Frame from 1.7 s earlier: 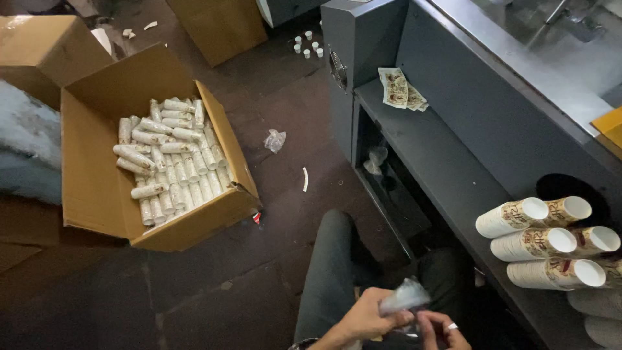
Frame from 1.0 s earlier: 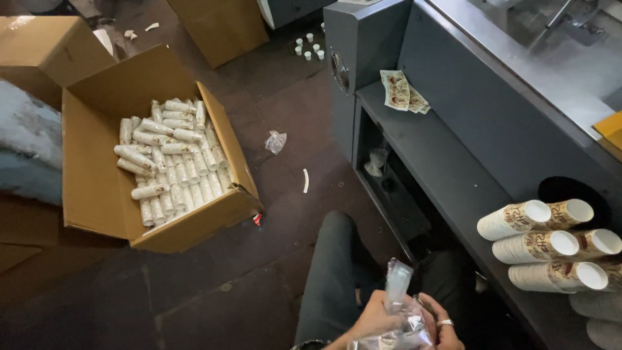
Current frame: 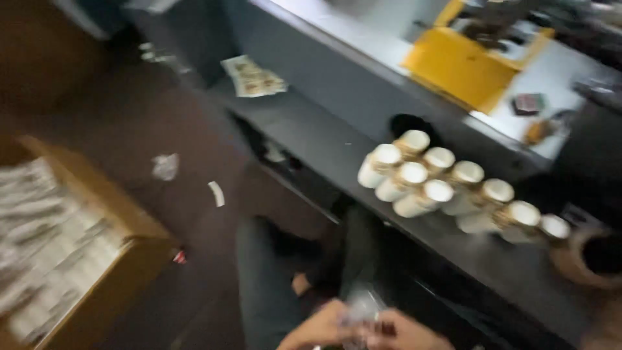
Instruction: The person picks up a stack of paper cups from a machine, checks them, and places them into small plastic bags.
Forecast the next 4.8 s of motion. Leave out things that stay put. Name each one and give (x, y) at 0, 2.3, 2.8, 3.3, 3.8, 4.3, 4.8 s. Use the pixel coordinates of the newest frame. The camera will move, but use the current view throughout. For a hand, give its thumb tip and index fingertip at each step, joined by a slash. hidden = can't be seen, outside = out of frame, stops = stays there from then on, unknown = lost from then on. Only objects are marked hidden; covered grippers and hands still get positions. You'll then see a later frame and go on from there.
bundle of clear plastic bags: (362, 309) hidden hidden (290, 244) (287, 230) (322, 279) (368, 276)
stack of printed paper cups: hidden hidden hidden hidden (303, 296) (413, 293) (501, 251)
right hand: (372, 338)/(369, 324) (614, 297)/(604, 283) unknown

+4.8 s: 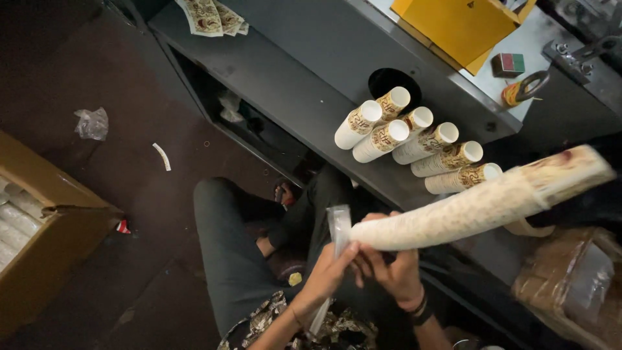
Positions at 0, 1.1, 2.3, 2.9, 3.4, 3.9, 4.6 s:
bundle of clear plastic bags: (339, 238) (299, 259) stops
stack of printed paper cups: (476, 209) (466, 146) (511, 167) (448, 184) (458, 176) (499, 222) (503, 214)
left hand: (355, 241)/(368, 252) (300, 225)/(306, 227) stops
right hand: (364, 243)/(370, 223) (404, 170)/(423, 163) (442, 175)/(495, 148) (426, 192)/(450, 183) (435, 185)/(467, 169) (464, 226)/(501, 217) (480, 219)/(503, 212)

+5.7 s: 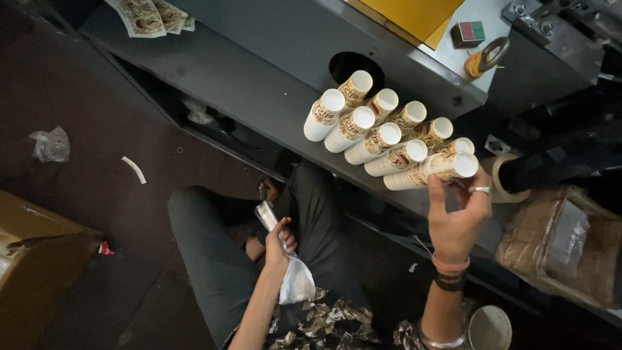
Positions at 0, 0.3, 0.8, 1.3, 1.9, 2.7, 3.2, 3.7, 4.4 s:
stack of printed paper cups: (431, 171) (444, 172) (416, 175) (420, 172) (462, 181) (453, 195) (454, 194) (473, 187) (454, 194)
right hand: (432, 175)/(460, 158) (448, 182)/(477, 161) (439, 187)/(462, 185) (407, 182)/(446, 168) (447, 191)/(470, 176) (435, 202)/(468, 187) (461, 197)/(494, 180) (475, 192)/(508, 183) (433, 199)/(460, 186)

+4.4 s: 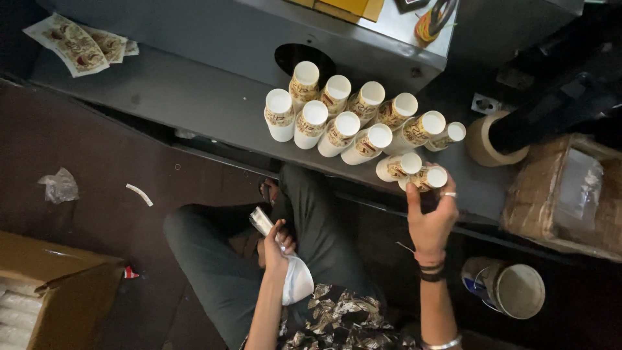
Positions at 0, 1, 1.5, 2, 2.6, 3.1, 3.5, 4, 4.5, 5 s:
bundle of clear plastic bags: (287, 256) (288, 258) (280, 269) (277, 260) (260, 263) (243, 260) (254, 265) (305, 277) (351, 207) (308, 240)
stack of printed paper cups: (424, 179) (391, 163) (391, 164) (391, 164) (391, 164) (391, 164) (391, 164) (391, 164) (382, 169) (279, 262)
clear plastic bag: hidden hidden hidden (299, 256) (286, 278) (280, 298) (286, 298) (332, 303) (387, 180) (289, 261)
left hand: (278, 223)/(282, 223) (278, 225)/(284, 223) (292, 250)/(293, 246) (297, 271)/(296, 261) (273, 262)/(280, 269) (274, 262)/(282, 257) (283, 270)/(282, 269) (321, 292)/(322, 297) (358, 169)/(363, 169) (323, 233)/(329, 232)
right hand: (409, 185)/(436, 166) (369, 178)/(394, 170) (346, 236)/(353, 218) (291, 250)/(295, 234) (292, 253)/(290, 249) (286, 254)/(278, 250) (307, 257)/(309, 273) (345, 291)/(340, 290) (414, 149)/(417, 144) (332, 260)/(309, 253)

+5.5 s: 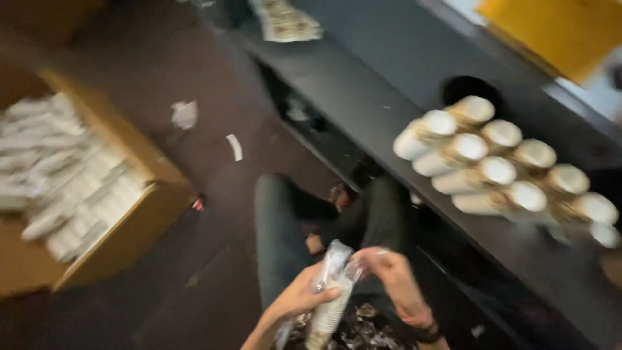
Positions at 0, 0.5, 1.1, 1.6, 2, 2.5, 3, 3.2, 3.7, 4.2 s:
bundle of clear plastic bags: (326, 272) (205, 258) (341, 251) (340, 256) (330, 255) (336, 259) (337, 268) (357, 283) (413, 250) (393, 254)
stack of printed paper cups: (329, 311) (242, 273) outside outside hidden hidden hidden hidden hidden hidden
stack of printed paper cups: (498, 199) (498, 199) (498, 199) (498, 199) (498, 199) (498, 199) (498, 199) (498, 199) (498, 199) (412, 268)
clear plastic bag: (333, 300) (243, 276) outside outside hidden hidden hidden hidden hidden hidden
clear plastic bag: hidden hidden hidden (354, 269) (331, 303) (353, 295) (359, 308) (356, 318) (460, 281) (413, 272)
left hand: (342, 293)/(343, 269) (215, 241)/(237, 239) (339, 281)/(328, 228) (346, 266)/(349, 261) (353, 274)/(352, 275) (360, 276)/(363, 271) (354, 279)/(352, 282) (362, 299)/(363, 303) (445, 266)/(431, 270) (410, 251)/(419, 250)
right hand: (370, 251)/(355, 262) (353, 261)/(353, 246) (346, 265)/(349, 252) (365, 260)/(363, 260) (363, 267)/(352, 256) (379, 270)/(367, 253) (388, 280)/(381, 297) (363, 301)/(360, 311) (494, 263)/(490, 260) (457, 245)/(462, 246)

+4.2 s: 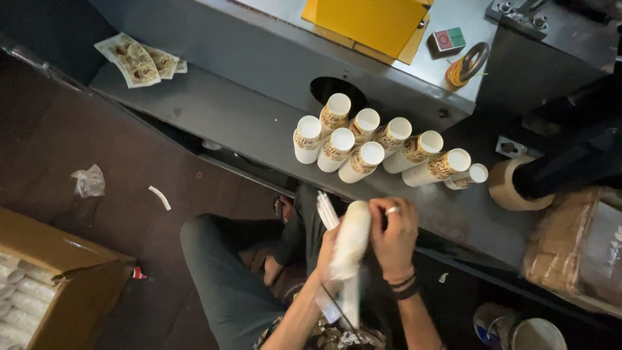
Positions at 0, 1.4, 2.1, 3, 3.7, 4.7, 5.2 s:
bundle of clear plastic bags: (332, 233) hidden (273, 270) (277, 273) (300, 270) (290, 273) (267, 279)
stack of printed paper cups: (361, 162) (361, 162) (361, 162) (361, 162) (361, 162) (300, 328) (291, 316)
clear plastic bag: hidden hidden (295, 283) (309, 293) (335, 295) (303, 321) (291, 313)
left hand: (345, 225)/(355, 220) (190, 337)/(182, 321) (291, 270)/(293, 270) (289, 281)/(296, 279) (319, 279)/(319, 279) (309, 293)/(306, 294) (285, 293)/(290, 286)
right hand: (373, 206)/(377, 206) (317, 254)/(302, 262) (303, 271)/(297, 263) (321, 254)/(316, 267) (357, 287)/(353, 287) (294, 332)/(296, 341) (286, 301)/(282, 286)

